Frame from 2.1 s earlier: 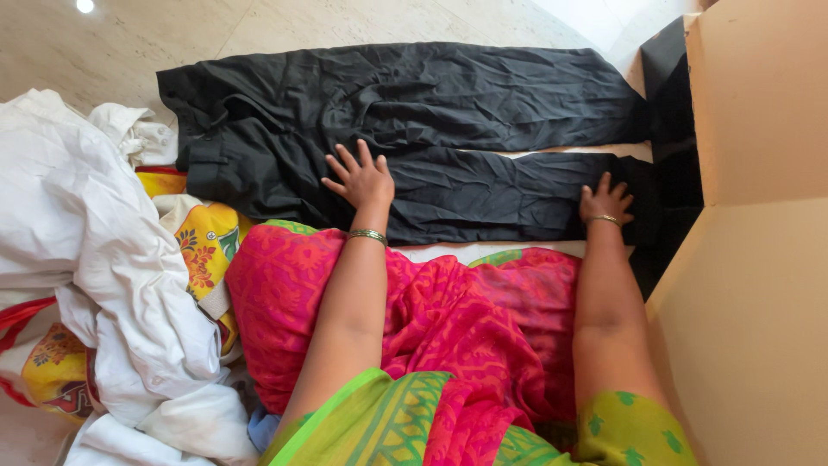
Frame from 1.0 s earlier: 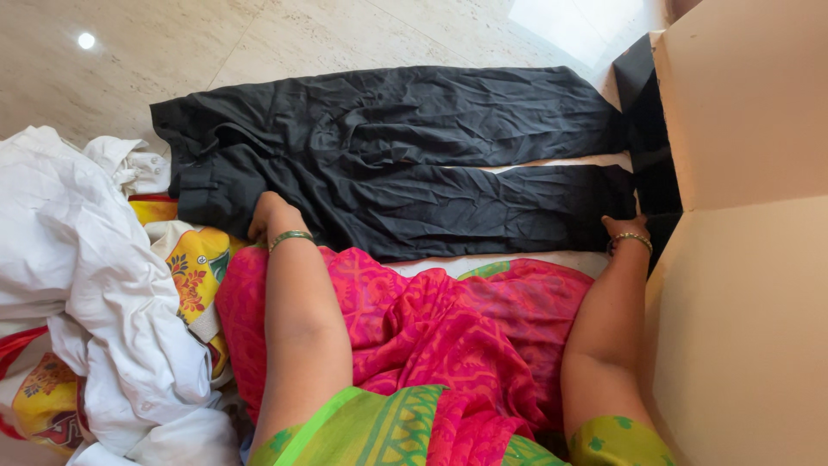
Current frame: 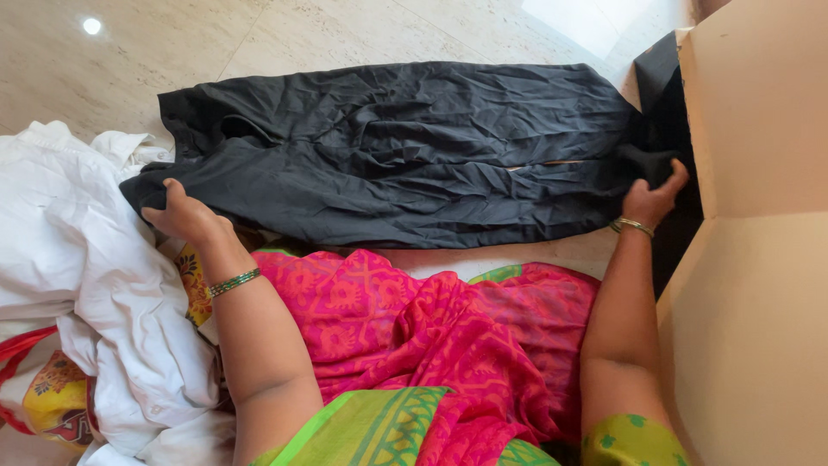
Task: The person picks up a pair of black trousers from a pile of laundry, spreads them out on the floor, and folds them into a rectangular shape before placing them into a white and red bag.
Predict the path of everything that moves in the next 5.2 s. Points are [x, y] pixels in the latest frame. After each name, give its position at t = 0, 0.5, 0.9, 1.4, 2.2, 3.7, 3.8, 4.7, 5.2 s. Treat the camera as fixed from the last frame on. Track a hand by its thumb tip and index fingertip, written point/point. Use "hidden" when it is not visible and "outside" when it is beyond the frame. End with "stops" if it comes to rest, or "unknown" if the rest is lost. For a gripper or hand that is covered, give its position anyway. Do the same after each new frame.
black trousers: [388, 155] [389, 157] [399, 162] [394, 163] [399, 185] [410, 164] [411, 164] [423, 166] [416, 163]
left hand: [169, 183]/[151, 206] [157, 187]/[144, 209] [159, 190]/[148, 207] [141, 192]/[129, 205] [110, 153]/[103, 157] [345, 128]/[316, 87] [407, 160]/[398, 116] [415, 179]/[401, 142] [402, 169]/[387, 134]
right hand: [647, 182]/[673, 156] [559, 172]/[561, 156] [598, 212]/[606, 205] [580, 175]/[577, 166] [725, 205]/[722, 200] [602, 230]/[627, 236] [609, 198]/[634, 195] [687, 173]/[702, 196] [614, 206]/[633, 197]

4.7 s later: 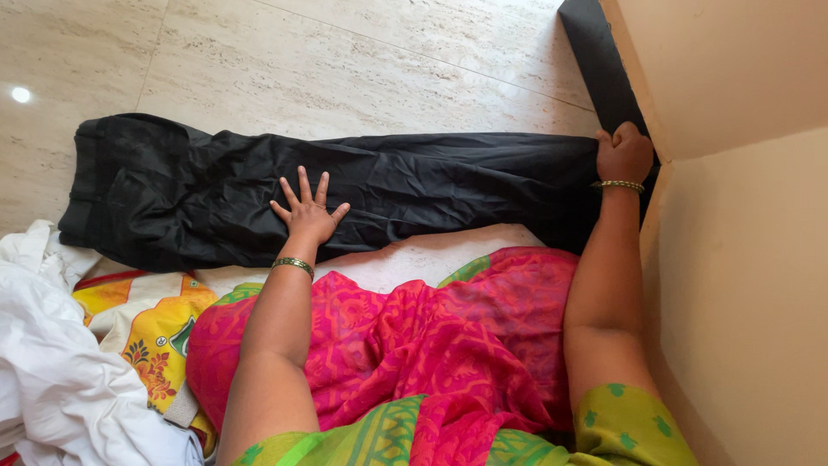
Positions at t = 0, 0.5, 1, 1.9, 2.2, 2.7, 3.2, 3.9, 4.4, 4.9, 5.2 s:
black trousers: [352, 192] [345, 190] [327, 184] [301, 175] [295, 178] [306, 182] [310, 183] [310, 196] [336, 195] [338, 193] [342, 189]
left hand: [349, 206]/[326, 173] [333, 199]/[310, 170] [270, 185]/[263, 187] [359, 197]/[346, 160] [355, 186]/[337, 154] [392, 207]/[380, 169] [364, 205]/[370, 202] [368, 202]/[363, 175] [343, 190]/[335, 183] [334, 155]/[325, 155] [343, 147]/[335, 144]
right hand: [599, 133]/[618, 151] [546, 179]/[561, 166] [485, 200]/[496, 159] [511, 173]/[519, 165] [542, 129]/[549, 120] [541, 149]/[550, 144] [524, 151]/[537, 145] [515, 167]/[533, 153] [517, 170]/[530, 158] [550, 151]/[551, 145] [565, 146]/[565, 148]

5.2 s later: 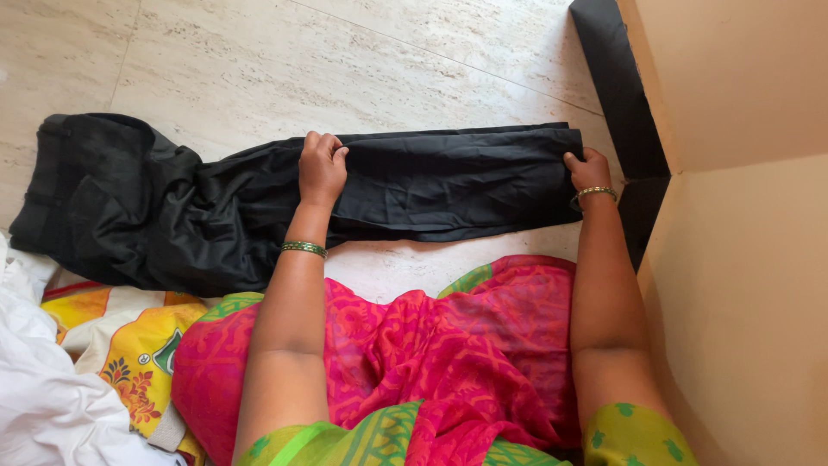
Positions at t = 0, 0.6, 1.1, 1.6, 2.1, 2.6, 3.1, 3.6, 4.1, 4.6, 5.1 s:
black trousers: [344, 190] [324, 190] [331, 194] [320, 195] [303, 194] [312, 194] [328, 192] [328, 197] [328, 197] [299, 186] [294, 184]
left hand: [347, 149]/[339, 145] [398, 226]/[397, 200] [391, 232]/[392, 221] [372, 206]/[377, 199] [362, 190]/[360, 188] [370, 183]/[359, 168] [412, 206]/[401, 172] [402, 205]/[393, 177] [398, 201]/[390, 175] [360, 196]/[349, 170] [348, 194]/[334, 168]
right hand: [567, 153]/[566, 155] [542, 181]/[558, 158] [544, 181]/[563, 159] [551, 161]/[551, 161] [585, 117]/[589, 104] [560, 161]/[568, 152] [562, 157]/[578, 148] [470, 176]/[481, 149] [496, 164]/[508, 142] [450, 173]/[458, 146] [474, 164]/[486, 139]

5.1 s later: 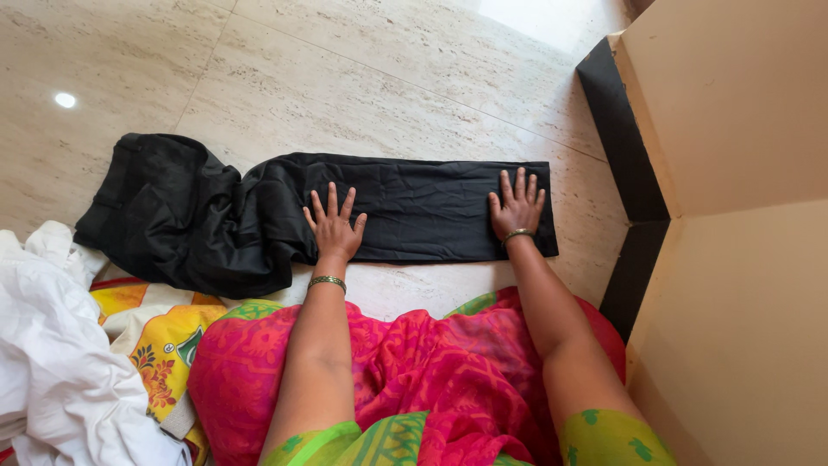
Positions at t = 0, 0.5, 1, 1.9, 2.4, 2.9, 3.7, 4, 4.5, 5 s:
black trousers: [313, 202] [326, 202] [326, 202] [326, 202] [336, 206] [365, 217] [351, 231] [348, 227] [341, 232] [356, 233]
left hand: [364, 214]/[352, 188] [416, 197]/[399, 173] [382, 189]/[364, 169] [387, 209]/[371, 186] [397, 217]/[381, 198] [378, 232]/[367, 218] [173, 233]/[125, 284] [174, 222]/[128, 274] [96, 248]/[72, 268] [331, 221]/[316, 187]
right hand: [490, 194]/[504, 170] [459, 193]/[472, 170] [508, 183]/[526, 163] [507, 189]/[524, 170] [518, 201]/[546, 200] [592, 219]/[619, 219] [451, 224]/[460, 199] [451, 222]/[461, 196] [443, 222]/[451, 195] [500, 199]/[513, 179]

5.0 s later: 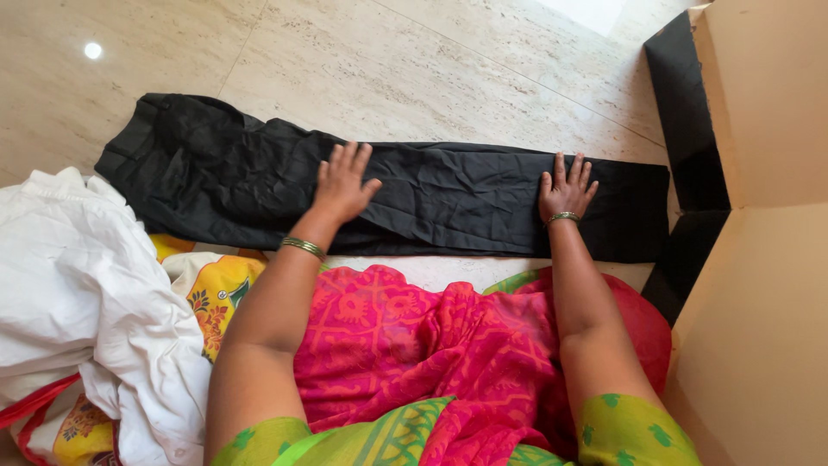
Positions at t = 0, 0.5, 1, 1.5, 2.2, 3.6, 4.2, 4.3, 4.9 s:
black trousers: [388, 198] [388, 198] [388, 198] [417, 193] [429, 189] [424, 182] [424, 182] [424, 182] [406, 183]
left hand: [374, 183]/[361, 147] [404, 190]/[403, 161] [384, 177]/[373, 149] [427, 160]/[424, 152] [427, 145]/[417, 124] [407, 166]/[389, 148] [480, 197]/[477, 170] [468, 191]/[461, 164] [446, 179]/[427, 149]
right hand: [544, 173]/[560, 152] [461, 203]/[463, 175] [605, 171]/[626, 157] [643, 200]/[677, 193] [662, 192]/[690, 191] [610, 169]/[631, 157] [525, 171]/[534, 147] [555, 164]/[568, 142] [632, 188]/[668, 194]

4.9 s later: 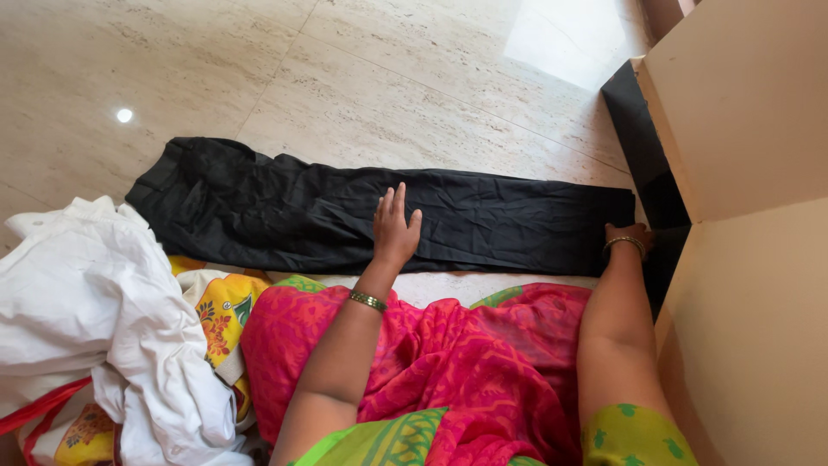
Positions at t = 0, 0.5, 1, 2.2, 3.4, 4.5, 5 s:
black trousers: [373, 217] [376, 232] [339, 235] [338, 230] [361, 230] [348, 224] [348, 224]
left hand: [419, 213]/[400, 184] [421, 258]/[410, 242] [433, 265]/[424, 251] [464, 300]/[464, 265] [458, 261]/[459, 249] [452, 265]/[436, 223] [447, 263]/[433, 224]
right hand: [604, 223]/[640, 229] [608, 220]/[632, 204] [474, 230]/[489, 226] [524, 236]/[548, 230] [488, 234]/[500, 231] [472, 226]/[481, 201] [464, 226]/[474, 202]

